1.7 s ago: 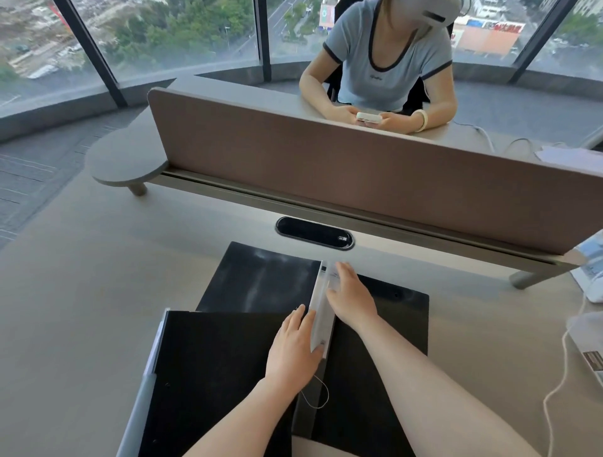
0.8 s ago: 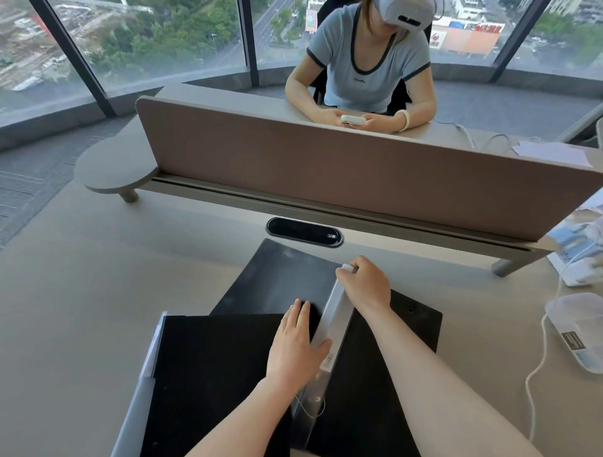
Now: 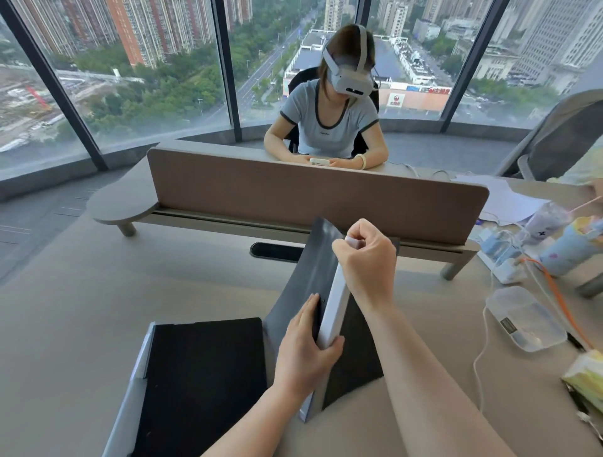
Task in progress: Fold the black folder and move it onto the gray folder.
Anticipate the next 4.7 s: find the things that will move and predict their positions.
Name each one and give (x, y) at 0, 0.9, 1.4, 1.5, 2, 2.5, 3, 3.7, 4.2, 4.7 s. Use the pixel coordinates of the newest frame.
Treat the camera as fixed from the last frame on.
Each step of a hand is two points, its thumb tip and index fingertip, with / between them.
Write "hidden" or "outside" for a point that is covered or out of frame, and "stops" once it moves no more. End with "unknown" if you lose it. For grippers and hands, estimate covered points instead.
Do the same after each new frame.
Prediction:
black folder with white spine label: (332, 316) (335, 324) (357, 364) (360, 370) (366, 381) stops
plain black folder: (203, 386) (203, 386) (203, 386) (203, 386) (203, 386) (203, 386) (249, 404) (229, 393) (245, 351) (335, 367)
left hand: (343, 337)/(316, 293) (303, 301)/(305, 302) (321, 343)/(319, 345) (325, 351)/(320, 352) (330, 371)/(321, 366) (288, 356)/(275, 342) (211, 378)/(182, 368) (175, 359)/(162, 354) (191, 316)/(177, 307) (285, 332)/(279, 321)
right hand: (345, 248)/(357, 256) (375, 280)/(389, 263) (397, 347)/(404, 335) (400, 358)/(404, 349) (395, 361)/(404, 352) (361, 344)/(360, 333) (284, 372)/(289, 356) (280, 361)/(275, 366) (294, 328)/(291, 323) (380, 342)/(376, 334)

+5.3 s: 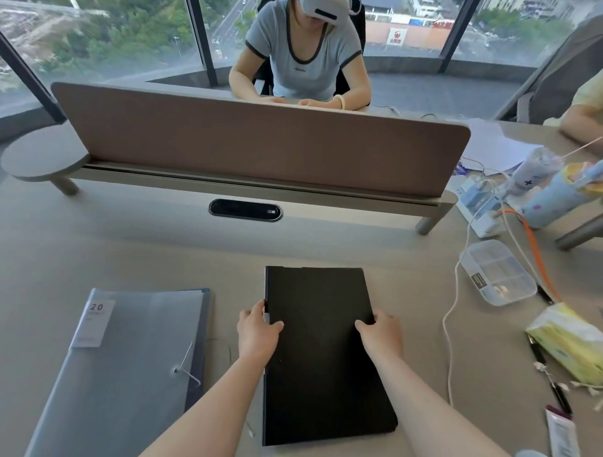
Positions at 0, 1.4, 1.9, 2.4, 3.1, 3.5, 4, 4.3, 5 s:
plain black folder: (322, 347) (297, 342) (297, 342) (297, 342) (297, 342) (297, 342) hidden hidden hidden
translucent gray folder: (127, 372) (147, 378) (151, 375) (155, 374) (168, 343) (244, 333) (294, 341) (294, 342) (291, 345)
left hand: (280, 321)/(264, 299) (77, 358)/(51, 360) (76, 350)/(82, 375) (75, 343)/(72, 374) (90, 317)/(101, 321) (184, 302)/(191, 311) (244, 310)/(248, 328) (247, 315)/(248, 330) (254, 323)/(250, 335)
right hand: (358, 321)/(365, 316) (186, 355)/(198, 356) (194, 351)/(194, 354) (200, 350)/(197, 356) (209, 319)/(214, 312) (291, 310)/(288, 309) (335, 325)/(334, 327) (337, 325)/(333, 326) (343, 321)/(343, 329)

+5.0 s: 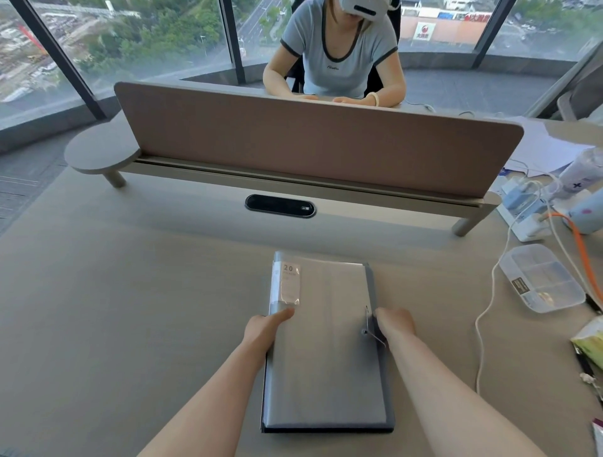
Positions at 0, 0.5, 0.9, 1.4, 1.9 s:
translucent gray folder: (325, 339) (307, 345) (225, 317) (114, 285) (95, 271)
left hand: (292, 315)/(288, 327) (275, 317)/(267, 325) (190, 292)/(188, 300) (83, 260)/(86, 269) (70, 247)/(73, 256)
right hand: (378, 318)/(379, 327) (358, 311)/(357, 332) (280, 279)/(281, 303) (174, 257)/(172, 274) (156, 250)/(151, 264)

